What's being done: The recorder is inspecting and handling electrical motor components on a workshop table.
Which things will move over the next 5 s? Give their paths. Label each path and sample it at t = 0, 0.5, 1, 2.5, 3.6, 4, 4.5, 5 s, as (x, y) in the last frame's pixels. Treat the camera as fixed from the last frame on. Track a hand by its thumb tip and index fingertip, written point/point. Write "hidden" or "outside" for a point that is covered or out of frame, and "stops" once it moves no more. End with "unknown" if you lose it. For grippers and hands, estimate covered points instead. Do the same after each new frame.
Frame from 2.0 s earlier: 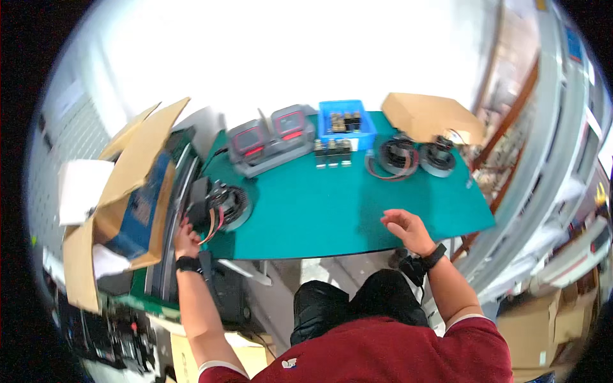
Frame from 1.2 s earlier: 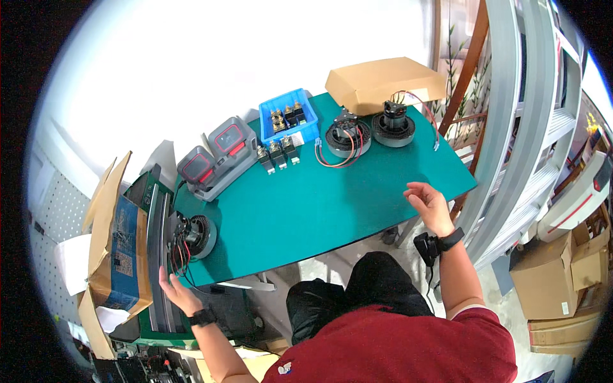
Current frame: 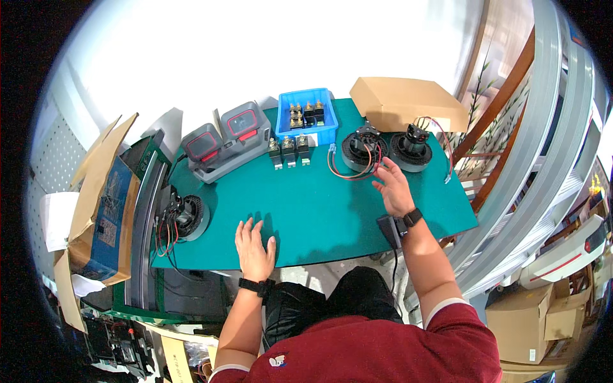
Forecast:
black round motor with wires: (364, 149) (364, 149) (364, 149) (363, 151) (318, 181) (307, 215) stops
right hand: (380, 169)/(382, 159) (365, 174)/(363, 167) (368, 181)/(363, 177) (350, 144)/(356, 120) (331, 171)/(325, 150) (313, 215)/(300, 195) (304, 215)/(294, 197) (345, 199)/(342, 179)

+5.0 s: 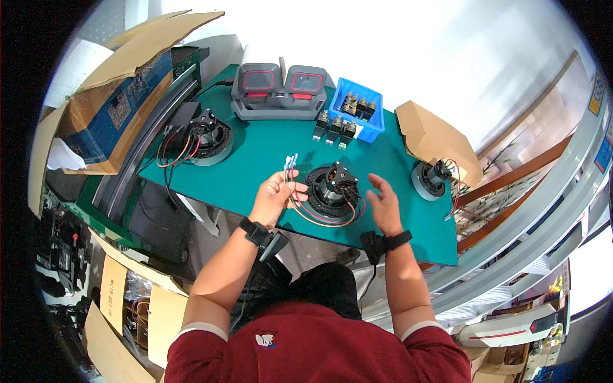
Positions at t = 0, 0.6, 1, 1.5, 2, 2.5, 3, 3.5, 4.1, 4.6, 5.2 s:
black round motor with wires: (331, 191) (327, 193) (326, 194) (325, 193) (324, 194) (321, 193) (325, 194) (328, 190) (322, 195) (317, 198) (315, 199)
left hand: (293, 183)/(298, 175) (300, 199)/(306, 192) (297, 202)/(303, 197) (298, 202)/(303, 197) (295, 200)/(300, 194) (295, 200)/(297, 192) (298, 196)/(298, 191) (304, 191)/(298, 187) (298, 197)/(298, 185) (292, 196)/(294, 184) (287, 195)/(289, 180)
right hand: (367, 194)/(372, 176) (326, 203)/(345, 180) (329, 201)/(342, 181) (327, 202)/(343, 181) (325, 204)/(340, 182) (326, 202)/(337, 184) (354, 205)/(361, 188) (358, 208)/(361, 190) (347, 210)/(354, 196) (341, 215)/(354, 198) (350, 214)/(352, 201)

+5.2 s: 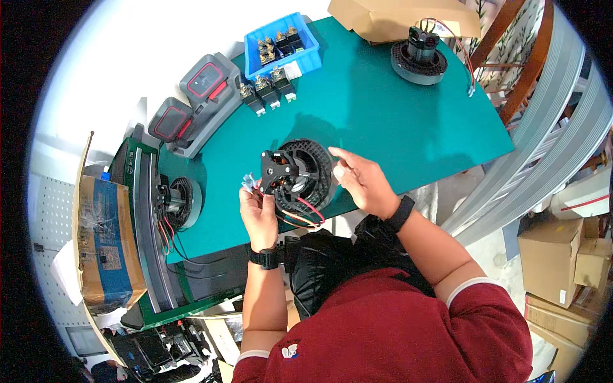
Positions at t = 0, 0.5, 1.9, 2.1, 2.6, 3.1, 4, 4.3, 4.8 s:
black round motor with wires: (300, 174) (300, 175) (298, 177) (300, 175) (304, 145) (312, 130) (322, 139) (322, 137) (314, 145)
left hand: (269, 194)/(260, 179) (269, 192)/(261, 180) (280, 184)/(271, 175) (275, 185)/(270, 177) (259, 186)/(257, 178) (258, 190)/(240, 176) (257, 196)/(246, 180) (265, 194)/(256, 180) (275, 194)/(265, 178)
right hand: (336, 173)/(333, 153) (336, 176)/(333, 154) (313, 183)/(289, 147) (315, 178)/(299, 142) (309, 140)/(315, 117) (312, 127)/(321, 106) (360, 153)/(368, 121) (355, 152)/(367, 117) (394, 152)/(402, 159)

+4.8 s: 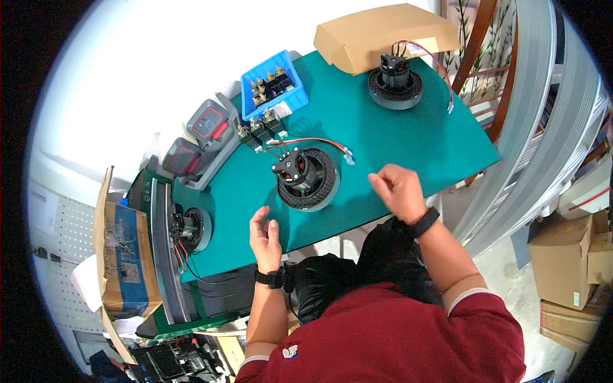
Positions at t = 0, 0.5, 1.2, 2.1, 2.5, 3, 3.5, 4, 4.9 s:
black round motor with wires: (306, 177) (302, 181) (300, 180) (305, 179) (301, 183) (283, 204) (284, 207) stops
left hand: (274, 222)/(264, 209) (304, 202)/(271, 185) (316, 197)/(282, 173) (304, 185)/(261, 160) (294, 186)/(260, 159) (270, 217)/(247, 178) (266, 220)/(258, 177) (256, 214)/(239, 177) (274, 210)/(241, 183)

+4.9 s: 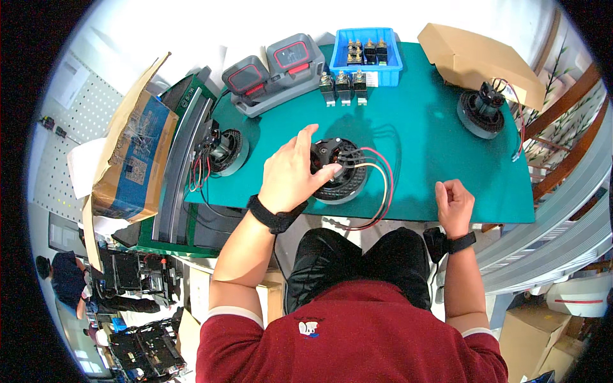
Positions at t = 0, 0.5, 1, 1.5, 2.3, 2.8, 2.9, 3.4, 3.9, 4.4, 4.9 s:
black round motor with wires: (337, 170) (326, 170) (317, 176) stops
left hand: (333, 168)/(313, 125) (307, 171)/(304, 122) (280, 153)/(274, 128) (309, 176)/(285, 159) (275, 199)/(269, 173) (282, 227)/(282, 219) (276, 228)/(276, 221) (207, 191)/(206, 181) (278, 237)/(277, 223) (319, 228)/(283, 199) (332, 230)/(298, 201)

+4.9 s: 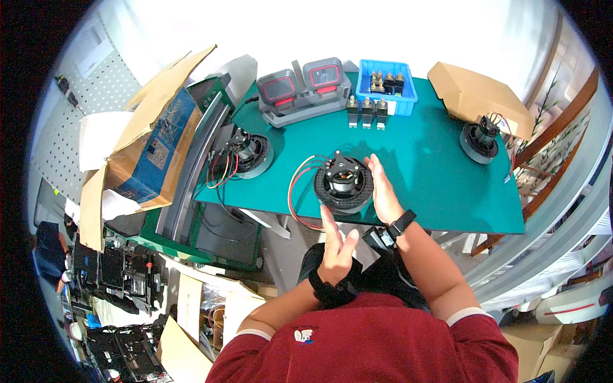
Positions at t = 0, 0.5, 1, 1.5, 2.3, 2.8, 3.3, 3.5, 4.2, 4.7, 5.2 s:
black round motor with wires: (343, 183) (336, 176) (333, 176) (334, 177) (316, 150) (307, 151) stops
black round motor with wires: (480, 141) (480, 141) (480, 141) (480, 141) (480, 141) (480, 141) (478, 141) (479, 140) (416, 162) (410, 162) (412, 170)
left hand: (354, 233)/(323, 206) (304, 168)/(308, 160) (294, 228)/(303, 209) (321, 214)/(316, 196) (287, 163)/(300, 153) (285, 181)/(279, 170) (302, 185)/(301, 176) (305, 184)/(303, 175) (312, 181)/(309, 174) (312, 179)/(311, 173) (364, 197)/(358, 175)
right hand: (376, 166)/(372, 156) (367, 204)/(367, 184) (367, 186)/(376, 163) (364, 160)/(359, 154) (339, 148)/(339, 144) (449, 133)/(467, 120) (475, 135)/(494, 130) (475, 135)/(490, 132) (413, 160)/(427, 143) (421, 163)/(434, 142) (417, 231)/(413, 205)

